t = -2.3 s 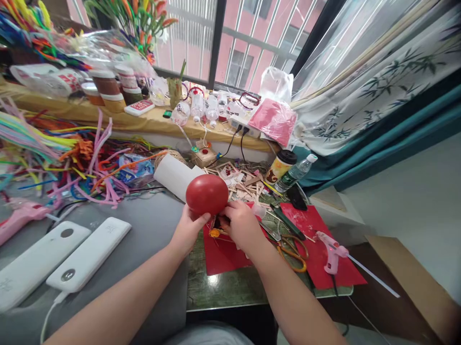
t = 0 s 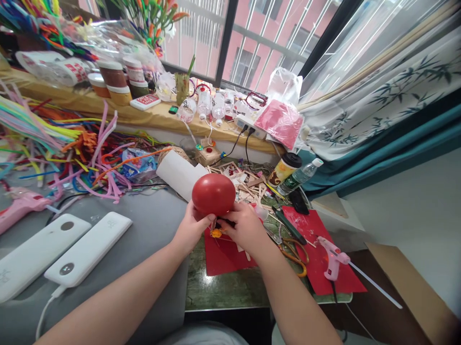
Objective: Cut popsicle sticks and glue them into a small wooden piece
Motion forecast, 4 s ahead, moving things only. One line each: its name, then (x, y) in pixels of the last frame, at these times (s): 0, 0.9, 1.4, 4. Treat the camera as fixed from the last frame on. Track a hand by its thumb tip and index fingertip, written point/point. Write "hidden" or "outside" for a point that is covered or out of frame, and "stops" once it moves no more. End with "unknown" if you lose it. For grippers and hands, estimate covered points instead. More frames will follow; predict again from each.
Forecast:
red balloon on a small wooden craft: (213, 196) (220, 196) (224, 205) (233, 210)
left hand: (215, 214)/(206, 197) (223, 217)/(214, 200) (219, 219)/(214, 204) (217, 235)/(219, 213)
right hand: (222, 220)/(219, 221) (226, 214)/(232, 215) (244, 224)/(253, 196) (229, 235)/(236, 216)

